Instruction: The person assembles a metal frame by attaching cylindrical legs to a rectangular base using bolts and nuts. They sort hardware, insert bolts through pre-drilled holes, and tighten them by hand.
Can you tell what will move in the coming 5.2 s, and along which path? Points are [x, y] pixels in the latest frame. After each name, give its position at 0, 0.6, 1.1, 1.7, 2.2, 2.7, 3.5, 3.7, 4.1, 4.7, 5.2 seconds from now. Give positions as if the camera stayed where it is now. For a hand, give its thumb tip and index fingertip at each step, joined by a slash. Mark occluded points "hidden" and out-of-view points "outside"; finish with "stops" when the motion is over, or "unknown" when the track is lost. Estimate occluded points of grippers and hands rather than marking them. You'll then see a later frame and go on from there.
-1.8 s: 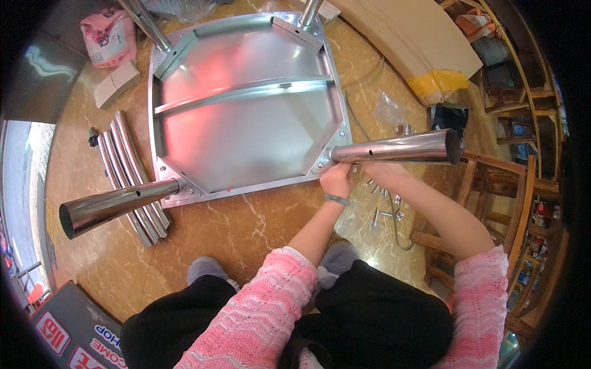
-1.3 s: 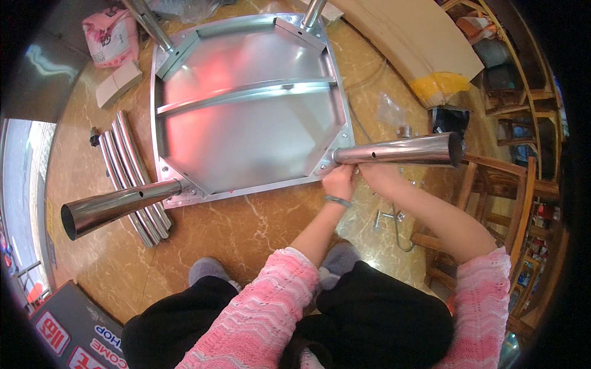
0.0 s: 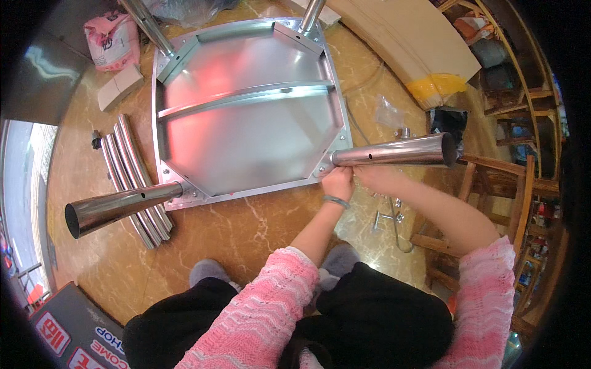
left hand: [349, 173]/[350, 169] [331, 181]/[333, 169] [326, 161]/[332, 142] [338, 143]/[340, 130] [345, 144]/[348, 134] [347, 140]/[348, 135] stops
right hand: [359, 173]/[357, 173] [362, 177]/[351, 165] [357, 137]/[366, 140] [353, 136]/[361, 138] [351, 139]/[359, 142] [351, 138]/[362, 139] [352, 137]/[356, 142] [350, 135]/[356, 133] [353, 142]/[361, 142] [350, 136]/[359, 136] [347, 142]/[356, 138]

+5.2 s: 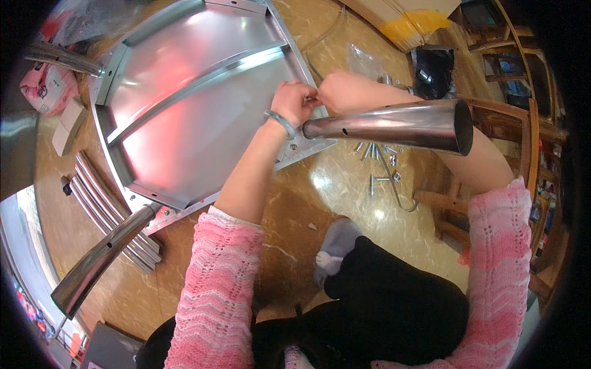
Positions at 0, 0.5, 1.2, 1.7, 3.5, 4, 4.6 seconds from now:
thin metal hex key: [311, 99] [312, 98] [312, 100] [311, 98] hidden hidden [294, 97]
left hand: [314, 103]/[316, 97] [314, 103]/[315, 96] [316, 105]/[315, 97] [313, 101]/[314, 96] [311, 105]/[314, 100] [311, 107]/[314, 102] [300, 103]/[300, 93]
right hand: [319, 107]/[329, 100] [321, 105]/[333, 104] [316, 103]/[322, 109] [319, 105]/[330, 100] [318, 110]/[330, 109] [329, 110]/[329, 104] [331, 94]/[340, 98]

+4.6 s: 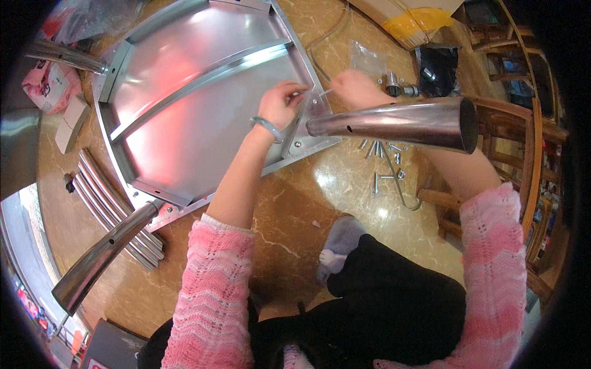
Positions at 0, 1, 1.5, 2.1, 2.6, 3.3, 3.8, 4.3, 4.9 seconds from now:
small flat wrench: [323, 93] [306, 143] [304, 142] [305, 141] [307, 144] hidden hidden hidden hidden
thin metal hex key: [298, 93] [284, 135] [276, 132] [281, 136] hidden hidden hidden hidden hidden
left hand: [304, 99]/[304, 90] [286, 140]/[290, 131] [283, 134]/[285, 130] [287, 140]/[290, 132] [301, 141]/[301, 137] [306, 145]/[309, 141] [301, 143]/[304, 137] stops
right hand: [336, 90]/[345, 94] [313, 145]/[321, 148] [311, 145]/[322, 148] [310, 142]/[323, 146] [311, 145]/[321, 138] [326, 153]/[327, 152] [319, 145]/[319, 144] stops

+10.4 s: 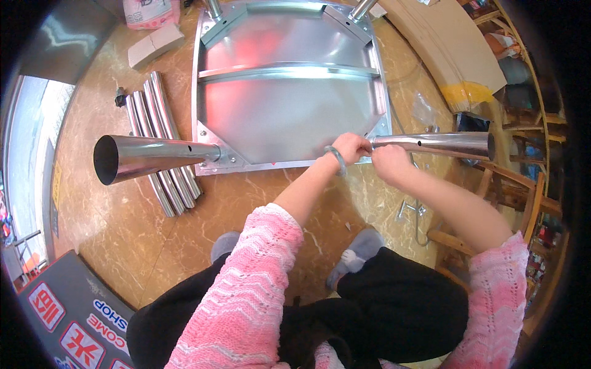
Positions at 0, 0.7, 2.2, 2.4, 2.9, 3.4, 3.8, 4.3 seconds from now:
metal table frame with legs: [290, 73] [290, 73] [290, 73] [290, 73] [290, 73] [291, 75] [302, 87] [316, 99]
small flat wrench: hidden hidden hidden hidden [365, 150] [373, 158] [307, 182] [316, 197]
left hand: [366, 155]/[369, 151] [364, 152]/[368, 148] [369, 153]/[367, 150] [368, 152]/[366, 148] [388, 199]/[386, 194] [196, 177]/[196, 147] [241, 194]/[244, 169] [286, 186]/[288, 182]
right hand: [379, 162]/[380, 162] [376, 156]/[376, 155] [379, 159]/[382, 162] [373, 154]/[378, 162] [365, 150]/[368, 159] [379, 164]/[376, 172] [318, 186]/[322, 191] [321, 206]/[326, 212]

